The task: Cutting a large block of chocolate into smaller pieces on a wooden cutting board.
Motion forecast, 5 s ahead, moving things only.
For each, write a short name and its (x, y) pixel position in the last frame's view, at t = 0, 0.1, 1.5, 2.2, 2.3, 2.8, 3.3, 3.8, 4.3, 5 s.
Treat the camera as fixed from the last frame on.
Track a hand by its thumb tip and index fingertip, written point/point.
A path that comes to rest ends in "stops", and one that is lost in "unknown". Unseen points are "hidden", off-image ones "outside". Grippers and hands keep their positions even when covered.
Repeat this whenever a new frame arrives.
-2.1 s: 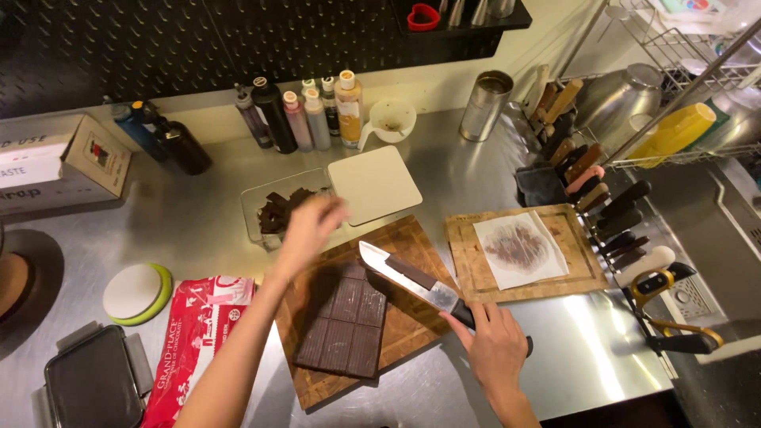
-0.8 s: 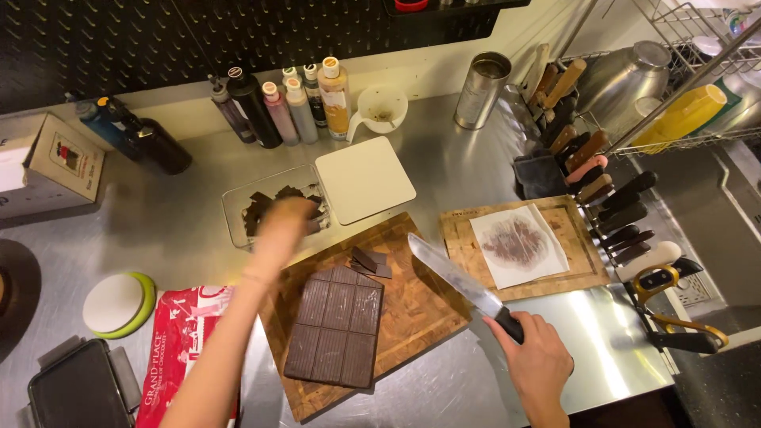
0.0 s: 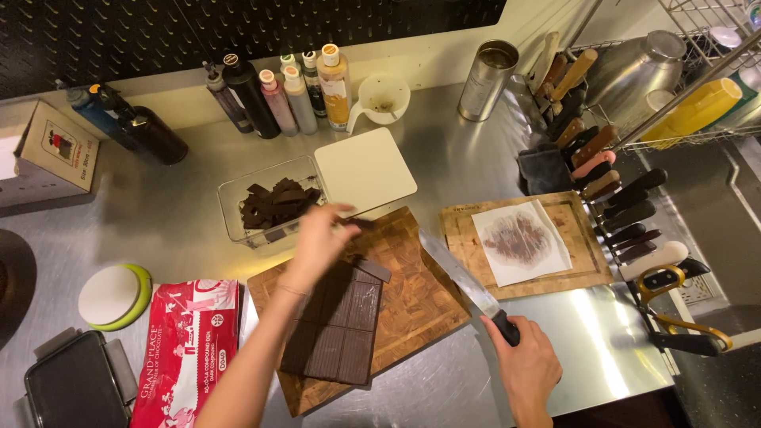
large knife with black handle: (471, 287) (473, 286) (459, 284) (378, 247) (380, 246) (414, 291) (397, 293) stops
large dark chocolate block: (334, 323) (334, 323) (334, 323) (336, 333) (336, 333) (347, 325) (352, 329) stops
cut chocolate strip: (356, 222) (303, 179) hidden hidden hidden hidden hidden hidden hidden hidden
small flat chocolate piece: (375, 270) (375, 270) (282, 193) hidden hidden hidden hidden hidden hidden hidden
left hand: (355, 228)/(349, 206) (302, 188)/(292, 172) (274, 191)/(274, 183) (299, 395)/(263, 341) (297, 391)/(270, 334) (281, 313)/(317, 291) (364, 213)/(355, 197) (380, 214)/(369, 202) (385, 218)/(373, 208) (381, 210)/(369, 196)
right hand: (487, 321)/(511, 324) (489, 320)/(514, 323) (475, 319)/(497, 321) (380, 289)/(378, 288) (383, 290)/(380, 289) (412, 326)/(408, 328) (418, 313)/(438, 313) (417, 308)/(438, 309) (420, 312)/(440, 315) (424, 318)/(439, 312)

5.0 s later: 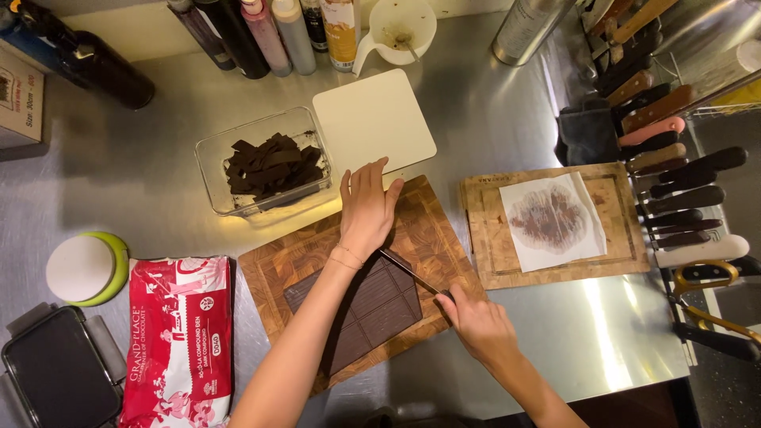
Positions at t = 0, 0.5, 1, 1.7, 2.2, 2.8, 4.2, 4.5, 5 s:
left hand: (399, 180)/(383, 159) (394, 182)/(380, 164) (393, 181)/(382, 167) (388, 177)/(377, 163) (386, 176)/(375, 164) (383, 175)/(374, 164) (379, 175)/(370, 164) stops

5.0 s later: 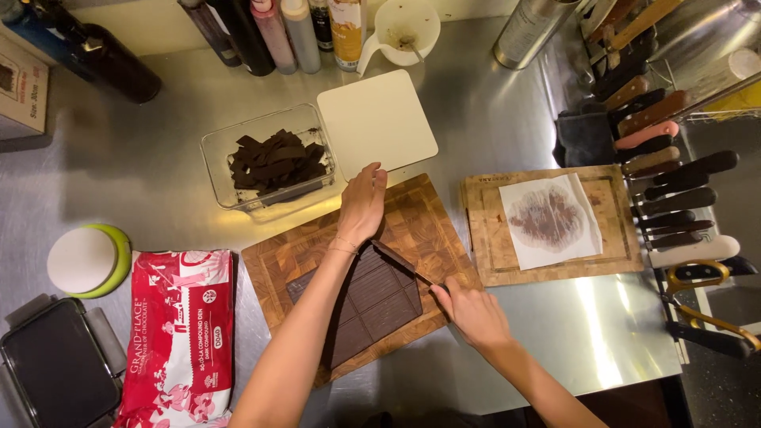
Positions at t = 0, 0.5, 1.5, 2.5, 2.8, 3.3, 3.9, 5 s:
large knife with black handle: (416, 275) (419, 273) (427, 279) (473, 252) (457, 256) (424, 260) (439, 239) (448, 305)
small chocolate chunk: hidden hidden (376, 283) (248, 142) hidden hidden hidden hidden
cut chocolate strip: hidden hidden (392, 265) (449, 234) (425, 234) (388, 237) (240, 151) hidden
thin chocolate slice: hidden hidden (405, 252) (464, 224) (439, 222) (398, 237) (424, 208) (408, 283)
left hand: (381, 171)/(376, 166) (372, 171)/(376, 165) (368, 275)/(377, 260) (238, 181)/(236, 154) (322, 174)/(318, 171) (386, 236)/(389, 237) (248, 147)/(222, 142) (366, 282)/(372, 253)
right hand: (436, 290)/(454, 293) (438, 289)/(455, 294) (448, 316)/(483, 309) (490, 298)/(519, 298) (474, 298)/(504, 292) (453, 298)/(470, 284) (455, 286)/(478, 275) (480, 346)/(505, 330)

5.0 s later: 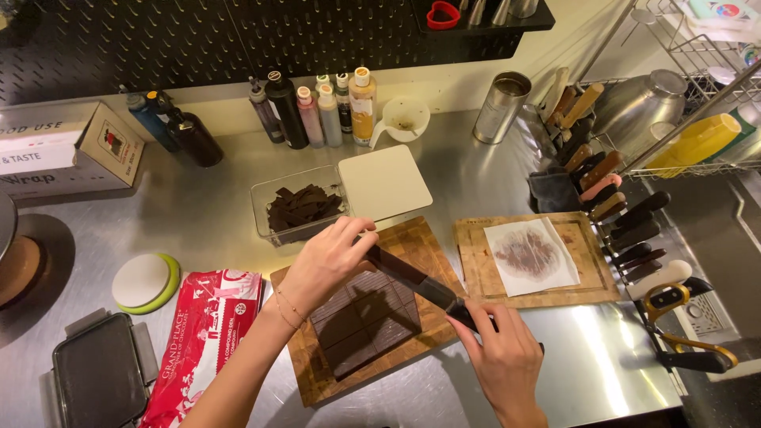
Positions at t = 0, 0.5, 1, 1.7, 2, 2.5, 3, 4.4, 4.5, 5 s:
large knife with black handle: (428, 287) (423, 285) (415, 297) (413, 297) (412, 294) (414, 289) (415, 289) (433, 267) (432, 261) (433, 256)
thin chocolate slice: (397, 265) (405, 272) (400, 282) (402, 285) (399, 280) (396, 278) (402, 274) (402, 237) (404, 232) (405, 225)
left hand: (368, 267)/(371, 239) (414, 293)/(413, 257) (409, 299)/(407, 279) (408, 303)/(411, 277) (407, 298)/(406, 277) (407, 297)/(413, 270) (412, 290)/(410, 267) (308, 175)/(305, 174) (307, 179)/(306, 181) (413, 239)/(391, 191)
right hand: (454, 320)/(471, 302) (445, 322)/(464, 305) (439, 331)/(456, 310) (442, 328)/(456, 307) (441, 325)/(456, 304) (441, 321)/(458, 301) (444, 323)/(459, 301) (457, 301)/(475, 290) (456, 298)/(475, 288) (451, 297)/(470, 282)

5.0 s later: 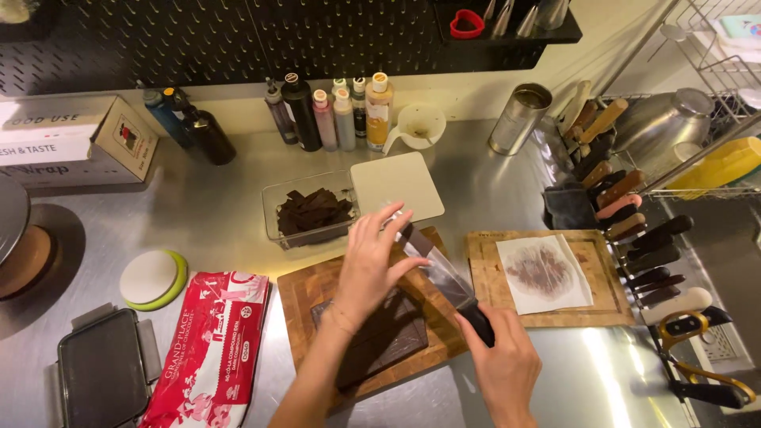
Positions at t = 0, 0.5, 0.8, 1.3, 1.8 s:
large knife with black handle: (445, 276) (442, 287) (450, 267) (428, 269) (420, 275)
thin chocolate slice: (417, 241) (410, 254) (428, 232) (409, 230) (402, 237)
left hand: (426, 258)/(406, 209) (386, 269)/(397, 237) (413, 272)/(397, 232) (431, 265)/(390, 221) (423, 270)/(385, 230)
right hand: (462, 319)/(483, 305) (468, 331)/(488, 314) (469, 324)/(495, 316) (439, 320)/(462, 314) (433, 325)/(455, 319)

